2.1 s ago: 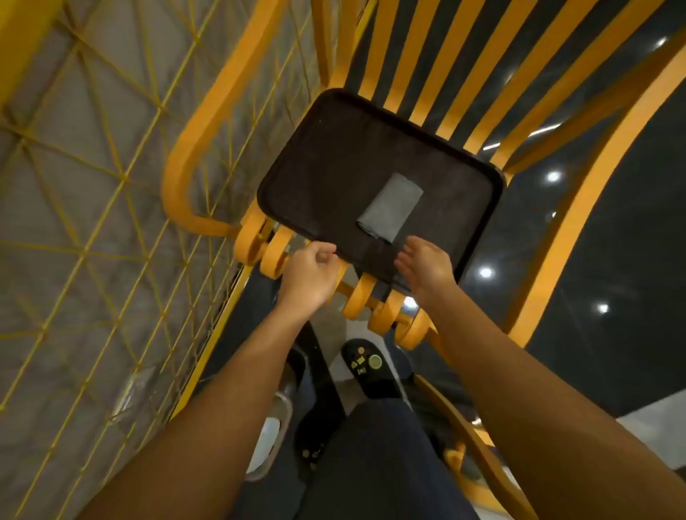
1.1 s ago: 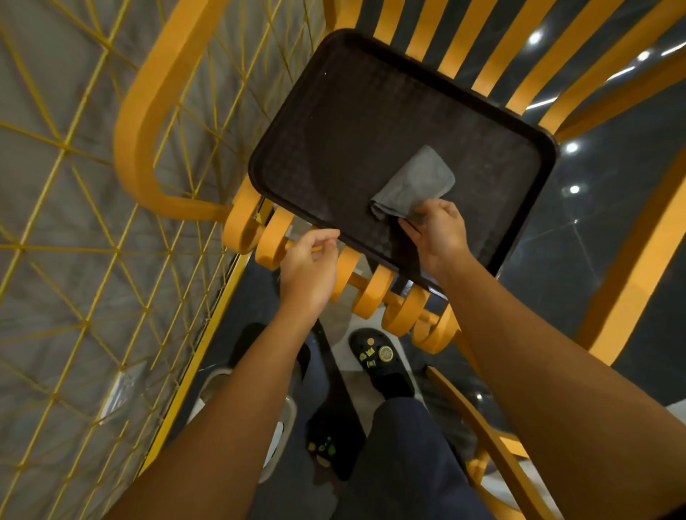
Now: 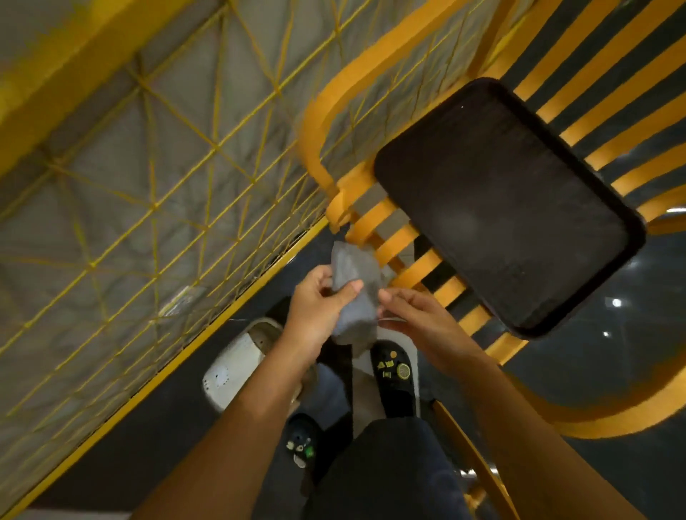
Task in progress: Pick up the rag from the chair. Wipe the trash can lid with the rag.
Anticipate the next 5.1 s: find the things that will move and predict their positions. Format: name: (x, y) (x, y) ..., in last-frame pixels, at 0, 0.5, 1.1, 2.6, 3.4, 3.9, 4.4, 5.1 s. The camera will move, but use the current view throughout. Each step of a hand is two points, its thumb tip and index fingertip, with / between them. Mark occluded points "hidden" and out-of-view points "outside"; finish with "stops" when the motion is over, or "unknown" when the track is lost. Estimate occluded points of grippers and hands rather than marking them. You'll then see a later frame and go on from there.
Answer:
gray rag: (356, 292) (211, 374) (215, 411) (278, 416) (250, 367) (255, 363) (240, 358) (241, 335)
left hand: (361, 280)/(352, 273) (208, 356)/(220, 352) (226, 415)/(214, 389) (247, 471)/(238, 457) (253, 394)/(223, 376) stops
right hand: (379, 298)/(371, 308) (220, 365)/(215, 358) (219, 429)/(192, 394) (274, 424)/(268, 427) (247, 375)/(247, 363) (253, 372)/(253, 359) (237, 366)/(242, 358) (239, 343)/(248, 341)

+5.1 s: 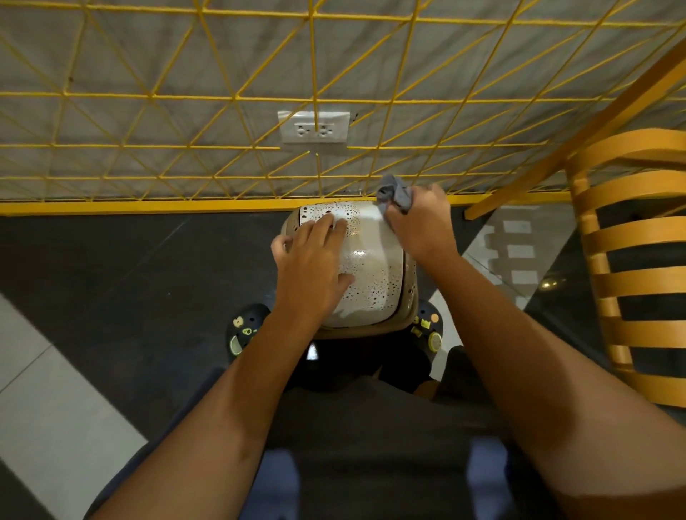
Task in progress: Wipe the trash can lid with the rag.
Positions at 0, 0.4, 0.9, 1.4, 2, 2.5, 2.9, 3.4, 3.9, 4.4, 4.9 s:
gray rag: (393, 193) (408, 216) (411, 229) (388, 223) (354, 219) (361, 208) (354, 193) (381, 193) (376, 191) (353, 190) (344, 214)
left hand: (354, 272)/(342, 216) (356, 269)/(344, 214) (355, 270)/(342, 216) (352, 237)/(341, 204) (350, 212)/(358, 207) (360, 214)/(360, 189) (363, 197)/(355, 183) (378, 191)/(377, 186) (376, 184)/(374, 172) (352, 185)/(353, 177) (355, 217)/(351, 200)
right hand: (389, 197)/(395, 205) (402, 219)/(410, 206) (407, 236)/(412, 219) (395, 217)/(387, 216) (364, 222)/(375, 213) (380, 247)/(388, 205) stops

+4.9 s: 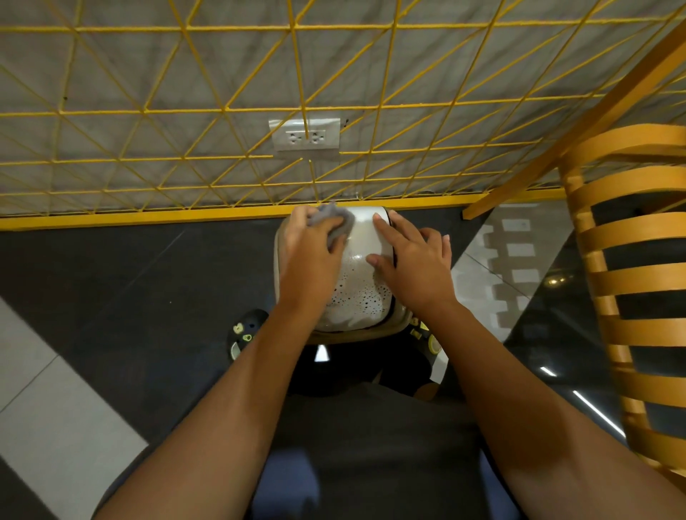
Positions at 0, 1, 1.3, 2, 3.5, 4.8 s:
gray rag: (332, 221) (337, 196) (336, 193) (329, 221) (313, 255) (359, 254)
left hand: (343, 223)/(340, 206) (337, 197)/(340, 188) (328, 186)/(333, 192) (339, 226)/(336, 211) (311, 257)/(304, 236) (316, 236)/(325, 215)
right hand: (370, 252)/(379, 210) (370, 252)/(378, 209) (370, 253)/(379, 210) (371, 252)/(379, 209) (375, 225)/(384, 196) (360, 262)/(358, 239)

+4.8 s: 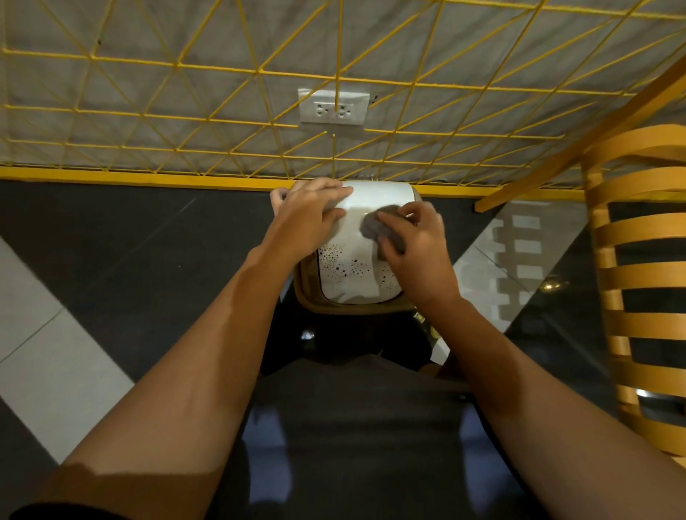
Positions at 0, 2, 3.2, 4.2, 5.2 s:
gray rag: (382, 227) (336, 246) (392, 254) (441, 235) (431, 229)
left hand: (341, 206)/(351, 186) (346, 207)/(353, 186) (343, 207)/(351, 186) (376, 217)/(376, 178) (393, 238)/(392, 186)
right hand: (383, 235)/(382, 213) (332, 258)/(329, 250) (387, 263)/(397, 237) (444, 235)/(455, 215) (434, 220)/(429, 208)

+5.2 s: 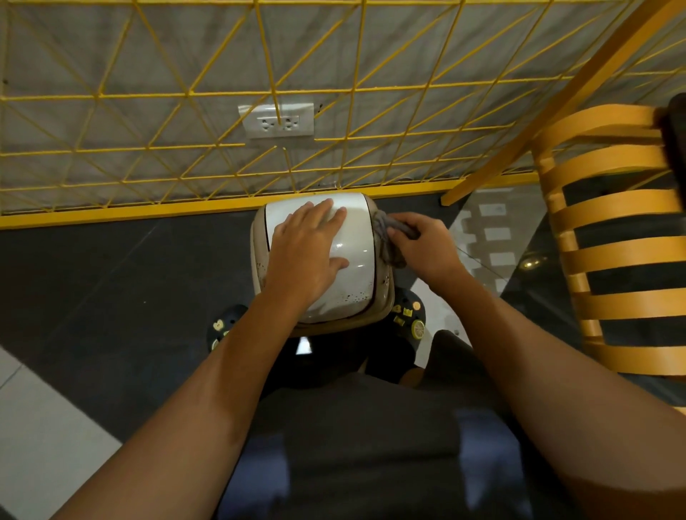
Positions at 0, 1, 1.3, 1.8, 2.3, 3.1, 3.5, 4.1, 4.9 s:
gray rag: (390, 236) (355, 210) (369, 217) (222, 208) (248, 223) (256, 244) (269, 310) (259, 294) (222, 284)
left hand: (350, 251)/(343, 198) (350, 251)/(341, 196) (341, 202)/(320, 160) (244, 200)/(223, 181) (253, 221)/(251, 203) (262, 242)/(249, 221) (281, 315)/(265, 300) (268, 291)/(249, 276) (221, 274)/(201, 267)
right hand: (391, 227)/(385, 214) (367, 213)/(353, 197) (368, 203)/(382, 198) (310, 211)/(309, 193) (296, 261)/(291, 207) (297, 261)/(292, 207) (297, 259)/(291, 207) (295, 246)/(301, 194) (339, 227)/(367, 193)

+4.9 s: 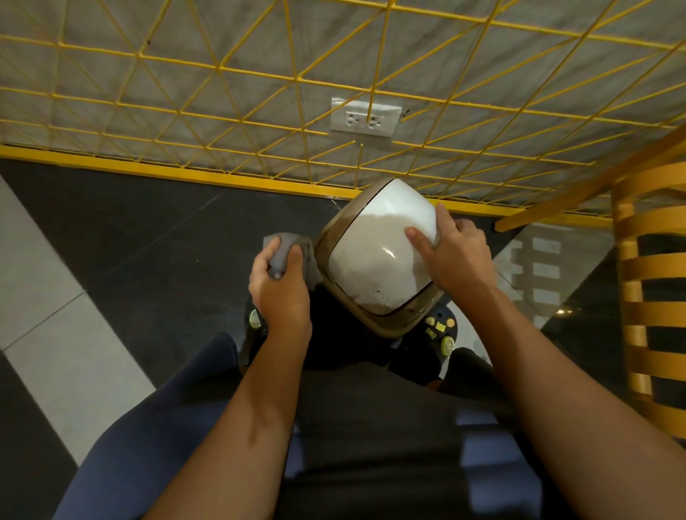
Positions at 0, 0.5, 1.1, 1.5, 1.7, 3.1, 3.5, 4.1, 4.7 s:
gray rag: (292, 256) (364, 237) (344, 248) (346, 241) (357, 231) (335, 232) (338, 272) (357, 267) (335, 281)
small beige trash can with white swing lid: (383, 252) (367, 250) (370, 248) (373, 256) stops
left hand: (295, 247)/(276, 237) (372, 240)/(362, 218) (349, 246)/(325, 230) (350, 236)/(328, 219) (361, 226)/(343, 211) (333, 220)/(331, 238) (329, 253)/(327, 280) (355, 263)/(344, 255) (326, 269)/(321, 279)
right hand: (410, 228)/(441, 201) (391, 235)/(434, 231) (386, 222)/(425, 194) (391, 249)/(403, 197) stops

